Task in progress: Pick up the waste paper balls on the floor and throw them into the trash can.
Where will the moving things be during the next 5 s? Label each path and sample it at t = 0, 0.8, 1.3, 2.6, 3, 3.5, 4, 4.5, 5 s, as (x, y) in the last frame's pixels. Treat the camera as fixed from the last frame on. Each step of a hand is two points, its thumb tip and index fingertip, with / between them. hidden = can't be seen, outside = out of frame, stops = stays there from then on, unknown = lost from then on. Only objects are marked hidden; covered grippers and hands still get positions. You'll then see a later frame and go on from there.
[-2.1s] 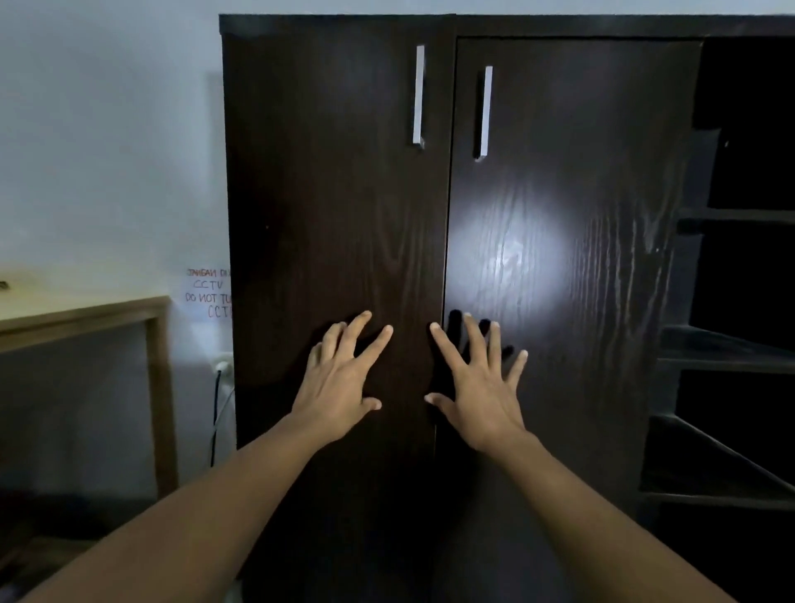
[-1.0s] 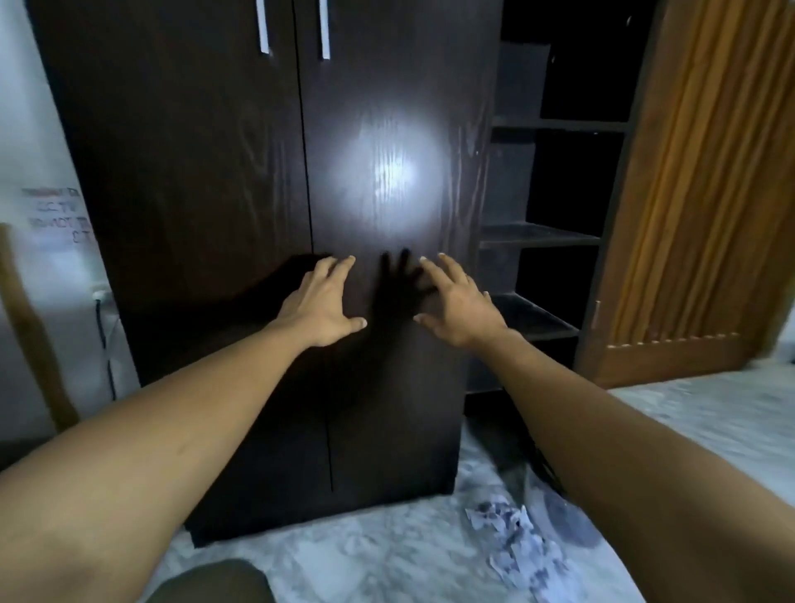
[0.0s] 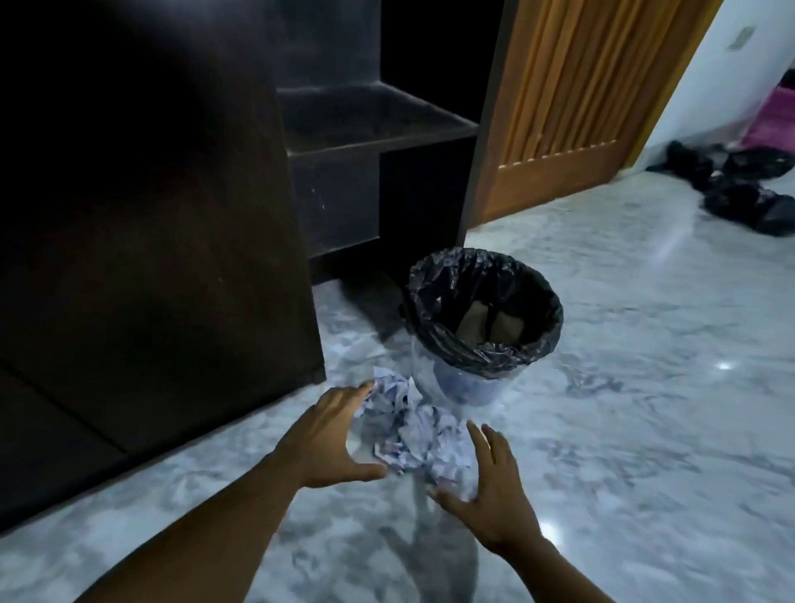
crumpled white paper bunch: (414, 429) (410, 427) (404, 437) (406, 445) (406, 445) (407, 439) (407, 445) (409, 439) (407, 446)
left hand: (391, 468)/(370, 377) (388, 460)/(421, 384) (400, 474)/(419, 408) (404, 469)/(409, 417) (401, 467)/(406, 418) (405, 433)/(406, 412) (403, 440)/(398, 418) (404, 446)/(406, 389) (408, 434)/(408, 401)
right hand: (431, 485)/(469, 419) (407, 472)/(432, 405) (408, 446)/(413, 408) (401, 471)/(409, 420) (401, 463)/(412, 421) (422, 445)/(424, 408) (425, 444)/(426, 421) (426, 441)/(428, 408) (399, 473)/(414, 424)

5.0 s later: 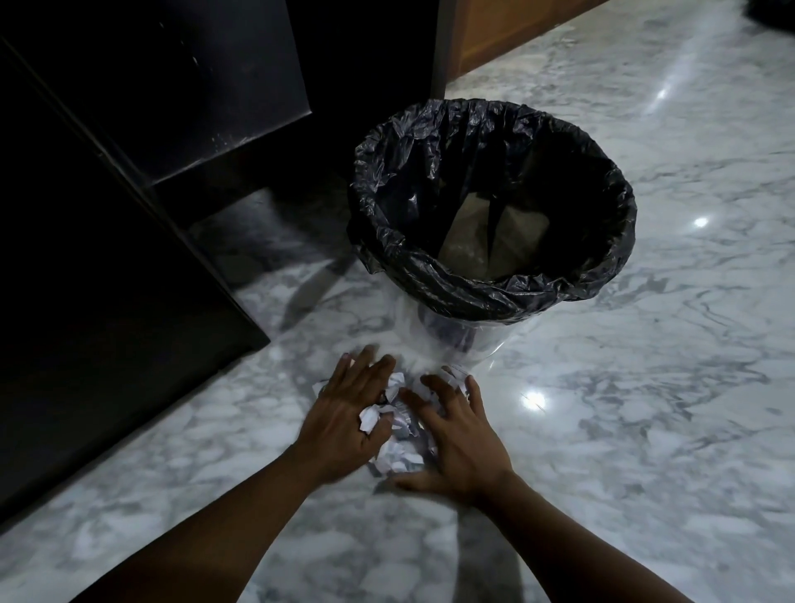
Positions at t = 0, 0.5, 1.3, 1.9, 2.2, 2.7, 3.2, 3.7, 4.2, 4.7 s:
crumpled white paper bunch: (396, 423) (398, 416) (395, 427) (397, 410) (396, 415) (407, 412) (426, 388) (765, 153) outside (525, 110)
left hand: (395, 408)/(390, 358) (387, 418)/(394, 377) (424, 463)/(394, 391) (403, 411)/(393, 396) (397, 408)/(391, 398) (401, 395)/(397, 384) (398, 374)/(397, 361) (386, 121)/(375, 79) outside (485, 95)/(461, 91)
right hand: (390, 468)/(403, 388) (404, 422)/(415, 378) (407, 424)/(412, 379) (414, 420)/(407, 394) (416, 415)/(408, 389) (422, 392)/(407, 383) (457, 387)/(441, 371) outside/(738, 141) outside (552, 134)/(561, 157)

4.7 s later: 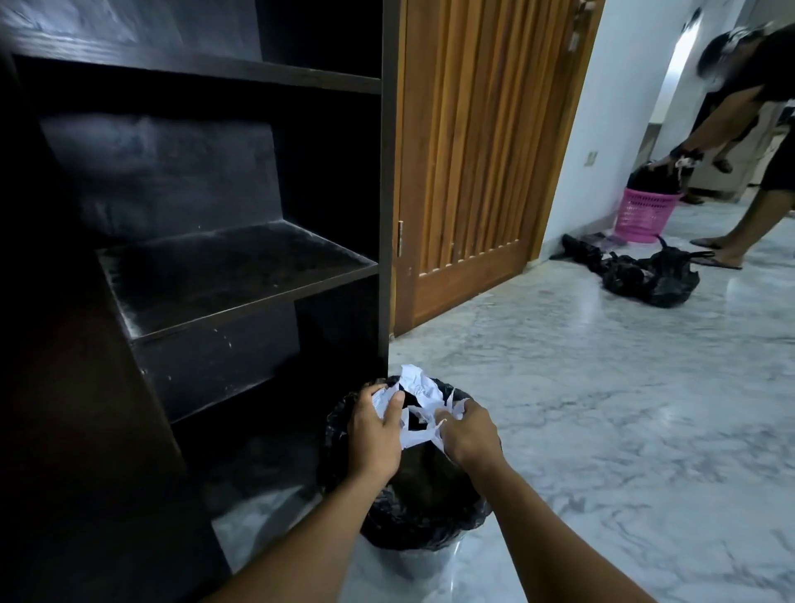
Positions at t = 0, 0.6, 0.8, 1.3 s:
crumpled white paper bunch: (420, 404) (409, 491) stops
left hand: (399, 393)/(389, 386) (397, 391)/(384, 384) (402, 402)/(387, 391) (415, 405)/(382, 425)
right hand: (442, 411)/(448, 426) (447, 372)/(445, 411) (443, 381)/(441, 404) (443, 383)/(440, 409)

